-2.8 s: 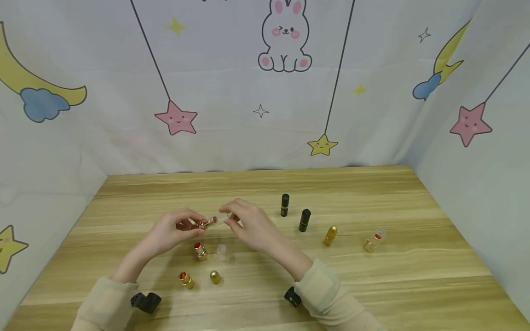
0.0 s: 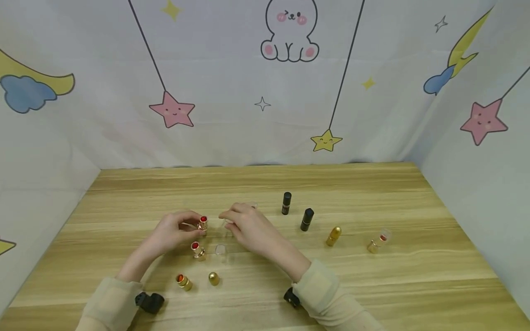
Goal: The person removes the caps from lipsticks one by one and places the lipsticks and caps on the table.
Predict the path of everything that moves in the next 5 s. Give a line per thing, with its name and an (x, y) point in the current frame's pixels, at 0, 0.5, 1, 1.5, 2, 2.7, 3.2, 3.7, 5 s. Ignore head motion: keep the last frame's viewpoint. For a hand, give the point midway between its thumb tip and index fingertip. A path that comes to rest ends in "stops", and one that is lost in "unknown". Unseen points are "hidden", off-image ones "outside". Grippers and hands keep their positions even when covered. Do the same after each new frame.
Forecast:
left hand: (203, 225) (202, 228) (201, 230) (201, 231) (201, 230) (193, 221) (194, 208) (226, 207) (245, 213)
right hand: (219, 220) (218, 226) (219, 229) (218, 232) (217, 232) (211, 224) (223, 211) (235, 205) (242, 206)

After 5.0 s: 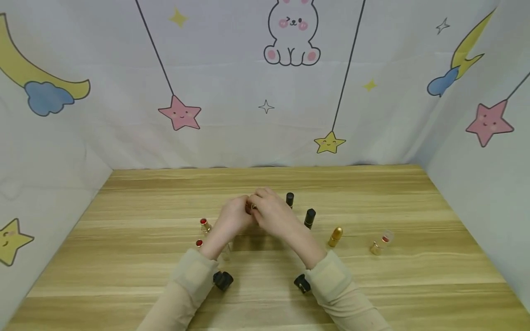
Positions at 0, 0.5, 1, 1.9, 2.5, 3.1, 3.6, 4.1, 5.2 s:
clear lipstick cap: hidden hidden hidden (261, 199) (263, 198) (262, 198) (269, 193) (273, 193) (260, 203)
left hand: (248, 213) (250, 214) (251, 214) (253, 208) (252, 206) (251, 205) (248, 205) (245, 200) (241, 197)
right hand: (246, 206) (247, 207) (247, 207) (254, 193) (262, 191) (262, 190) (270, 186) (272, 186) (250, 197)

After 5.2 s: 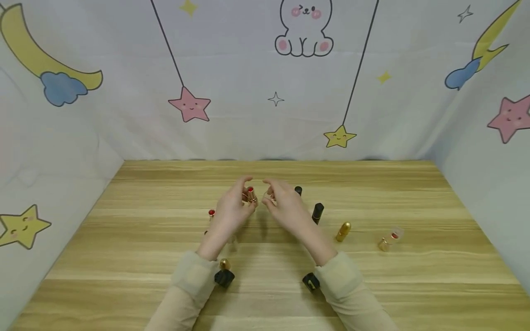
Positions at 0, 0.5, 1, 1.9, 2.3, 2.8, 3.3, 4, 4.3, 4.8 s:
clear lipstick cap: (267, 197) (264, 200) (262, 203) hidden hidden hidden hidden (258, 207) stops
left hand: (249, 190) (247, 194) (246, 198) (246, 200) (246, 198) (248, 194) (232, 205) (186, 235) (185, 245) (189, 252)
right hand: (258, 190) (255, 197) (254, 202) (253, 204) (252, 202) (252, 196) (247, 206) (237, 230) (236, 239) (232, 246)

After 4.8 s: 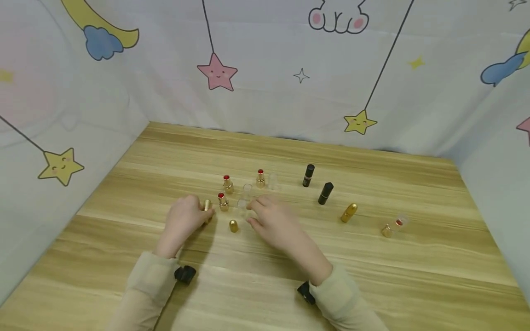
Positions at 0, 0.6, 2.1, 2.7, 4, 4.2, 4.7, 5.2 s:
left hand: (203, 213) (204, 213) (204, 216) (204, 201) (282, 182) (289, 181) (301, 179) (305, 178)
right hand: (243, 213) (226, 222) (225, 224) (233, 213) (295, 173) (298, 170) (305, 165) (303, 166)

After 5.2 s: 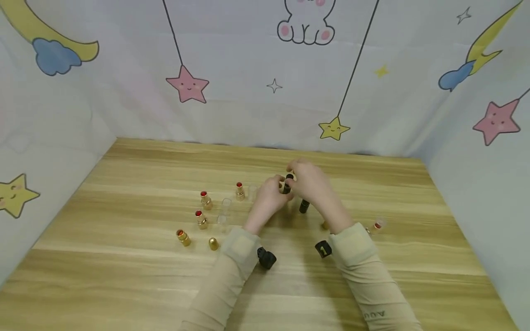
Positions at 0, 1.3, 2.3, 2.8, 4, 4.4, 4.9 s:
black lipstick cap: (291, 178) (291, 177) (307, 179) (309, 182) (314, 179) (315, 171) (307, 172)
right hand: (281, 175) (280, 176) (299, 175) (301, 179) (305, 177) (306, 170) (297, 170)

